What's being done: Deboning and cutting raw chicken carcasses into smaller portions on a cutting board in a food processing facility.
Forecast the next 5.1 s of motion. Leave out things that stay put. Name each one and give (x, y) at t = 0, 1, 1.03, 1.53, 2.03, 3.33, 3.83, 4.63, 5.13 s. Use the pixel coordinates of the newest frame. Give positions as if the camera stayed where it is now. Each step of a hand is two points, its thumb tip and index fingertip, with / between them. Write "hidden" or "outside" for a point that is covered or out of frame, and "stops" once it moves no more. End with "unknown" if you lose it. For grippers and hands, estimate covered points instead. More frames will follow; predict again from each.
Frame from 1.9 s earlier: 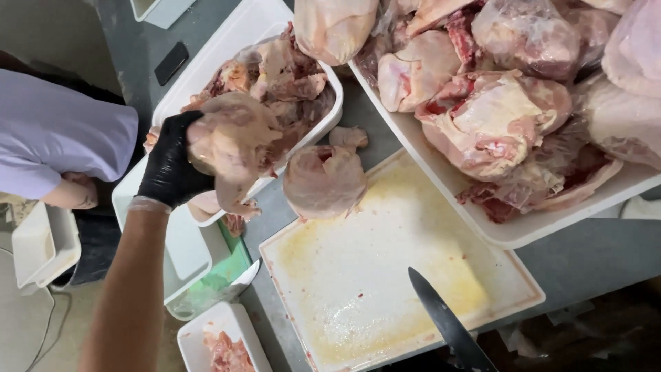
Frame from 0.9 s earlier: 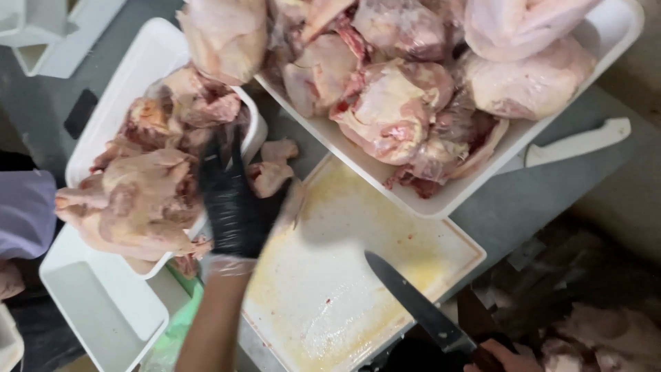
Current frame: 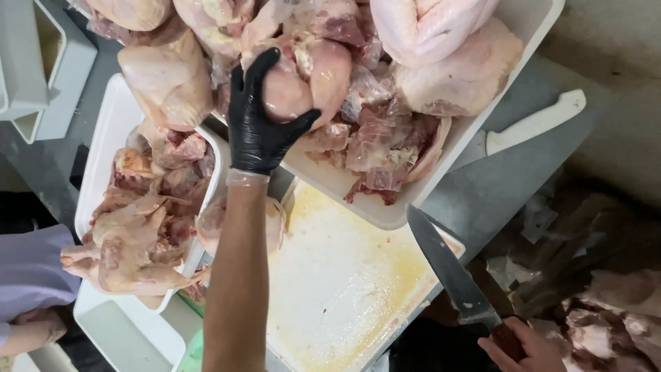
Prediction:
large knife with brown handle: (465, 292) (474, 296) (474, 295) (466, 293) (467, 304) (423, 307) (433, 328) outside outside
skinless chicken breast: (297, 70) (312, 66) (311, 60) (262, 136) (305, 182) outside (283, 368) (304, 348) (305, 344)
left hand: (316, 107)/(273, 54) (300, 111)/(315, 32) (309, 109)/(321, 29) (262, 201)/(235, 131) (301, 202)/(314, 169) outside outside/(258, 353) (323, 370)/(278, 348) (325, 366)/(279, 345)
right hand: (480, 338)/(491, 340) (494, 339)/(505, 344) (493, 338)/(504, 344) (489, 335)/(498, 340) (491, 355)/(509, 360) (465, 366)/(463, 348) outside/(454, 355) outside outside

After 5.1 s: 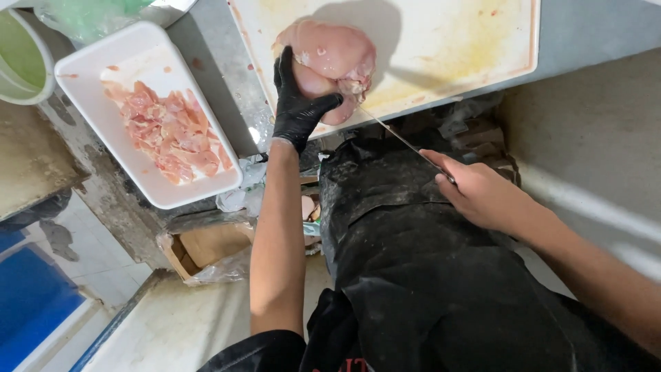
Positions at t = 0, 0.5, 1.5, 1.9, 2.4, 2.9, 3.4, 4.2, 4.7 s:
large knife with brown handle: (426, 158) (422, 158) (385, 138) (436, 160) (408, 137) (397, 137) (377, 134) (377, 156) (484, 171)
skinless chicken breast: (327, 64) (325, 64) (326, 59) (334, 61) (337, 55) (346, 53) (346, 53) (351, 66) (341, 79)
left hand: (341, 97)/(284, 49) (337, 100)/(283, 48) (340, 99)/(286, 46) (348, 95)/(309, 43) (343, 84)/(310, 39) (345, 77)/(316, 33) (347, 75)/(317, 29) (351, 90)/(331, 36) (333, 93)/(329, 86)
right hand: (439, 176)/(424, 153) (434, 174)/(419, 164) (392, 152)/(389, 153) (449, 186)/(446, 162) (427, 167)/(427, 155) (408, 160)/(415, 150) (388, 158)/(403, 158) (377, 170)/(396, 191) (478, 196)/(485, 153)

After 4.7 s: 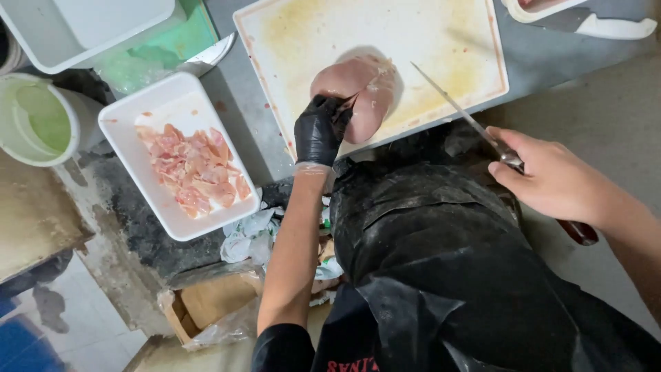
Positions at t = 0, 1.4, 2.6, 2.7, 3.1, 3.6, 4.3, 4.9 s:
large knife with brown handle: (494, 145) (425, 84) (453, 138) (439, 146) (426, 151) (427, 163) (481, 206) (492, 204)
skinless chicken breast: (355, 95) (366, 104) (365, 104) (365, 102) (368, 98) (371, 103) (377, 105) (376, 97)
left hand: (349, 106)/(345, 103) (361, 102)/(357, 104) (330, 112)/(343, 97) (337, 122)/(348, 97) (333, 136)/(347, 100) (342, 132)/(354, 95) (361, 115)/(365, 102) (359, 132)/(374, 100)
right hand: (493, 164)/(490, 133) (463, 49)/(401, 82) (451, 129)/(427, 120) (445, 139)/(425, 124) (452, 145)/(419, 133) (435, 162)/(421, 135) (494, 207)/(467, 180) (506, 208)/(480, 177)

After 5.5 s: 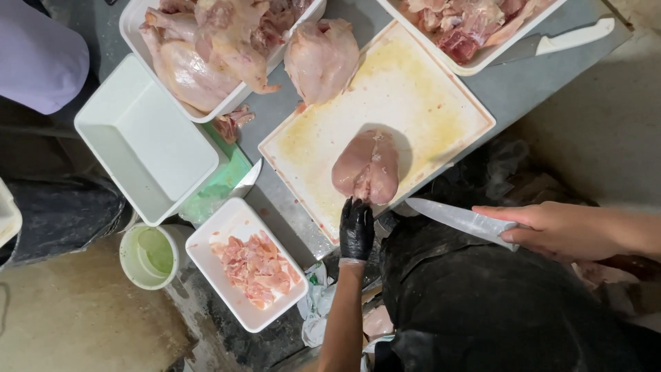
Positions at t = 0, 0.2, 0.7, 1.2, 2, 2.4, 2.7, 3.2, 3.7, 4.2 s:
large knife with brown handle: (490, 229) (490, 225) (489, 222) (485, 214) (523, 255) (517, 189) (499, 183) (456, 188) (429, 184) (430, 189)
skinless chicken breast: (367, 168) (365, 166) (366, 168) (366, 167) (366, 167) (374, 166) (359, 153) (353, 152) (358, 148) (361, 152)
left hand: (367, 209)/(366, 201) (359, 208)/(361, 198) (363, 195)/(351, 197) (377, 269)/(376, 264) (354, 199)/(343, 187) (368, 176)/(342, 156) (367, 167)/(333, 162) (375, 169)/(320, 148) (386, 162)/(319, 139) (392, 168)/(332, 147)
right hand: (505, 233)/(472, 210) (503, 227)/(474, 205) (509, 226)/(475, 200) (507, 224)/(477, 193) (516, 257)/(535, 279) (535, 217)/(520, 195) (518, 209)/(529, 214) (480, 206)/(498, 209) (449, 202)/(450, 194) (452, 211)/(454, 201)

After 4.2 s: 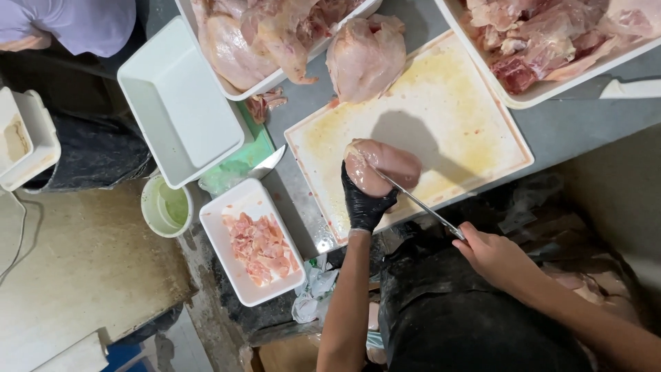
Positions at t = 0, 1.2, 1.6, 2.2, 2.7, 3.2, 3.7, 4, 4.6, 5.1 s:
large knife with brown handle: (441, 220) (407, 196) (407, 197) (424, 204) (412, 204) (417, 201) (416, 203) (460, 205) (447, 244) (431, 231)
skinless chicken breast: (380, 167) (385, 168) (385, 170) (387, 166) (387, 169) (388, 171) (383, 170) (388, 174) (389, 183) (390, 169)
left hand: (407, 191)/(353, 155) (405, 195)/(365, 165) (403, 198)/(358, 165) (408, 193)/(369, 162) (393, 200)/(366, 170) (390, 201)/(372, 172) (389, 186)/(359, 165) (386, 177)/(363, 168) (384, 191)/(370, 183) (390, 181)/(364, 164)
right hand: (457, 248)/(462, 237) (422, 217)/(424, 205) (424, 217)/(425, 210) (436, 227)/(448, 224) (416, 220)/(425, 224) (417, 215)/(429, 223) (420, 219)/(442, 238) (462, 233)/(483, 246) (458, 266)/(455, 263) (430, 242)/(431, 239)

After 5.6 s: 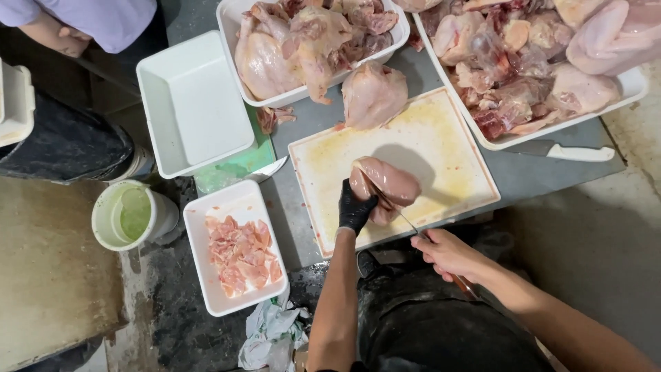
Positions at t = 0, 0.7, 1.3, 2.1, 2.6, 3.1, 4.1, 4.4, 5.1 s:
large knife with brown handle: (417, 231) (433, 221) (430, 232) (424, 234) (432, 236) (443, 256) (413, 235) (404, 212) (430, 244)
skinless chicken breast: (384, 185) (390, 194) (390, 196) (388, 199) (387, 200) (385, 205) (380, 201) (396, 200) (389, 204)
left hand: (379, 198)/(356, 180) (385, 207)/(363, 190) (385, 208)/(362, 193) (381, 212)/(363, 195) (375, 216)/(363, 197) (374, 217)/(362, 197) (366, 207)/(350, 189) (375, 206)/(365, 194) (371, 210)/(359, 198)
right hand: (413, 238)/(412, 246) (427, 228)/(424, 236) (446, 254)/(442, 244) (439, 253)/(434, 242) (453, 255)/(445, 244) (443, 262)/(438, 271) (413, 236)/(413, 247) (408, 220)/(402, 233) (445, 268)/(439, 256)

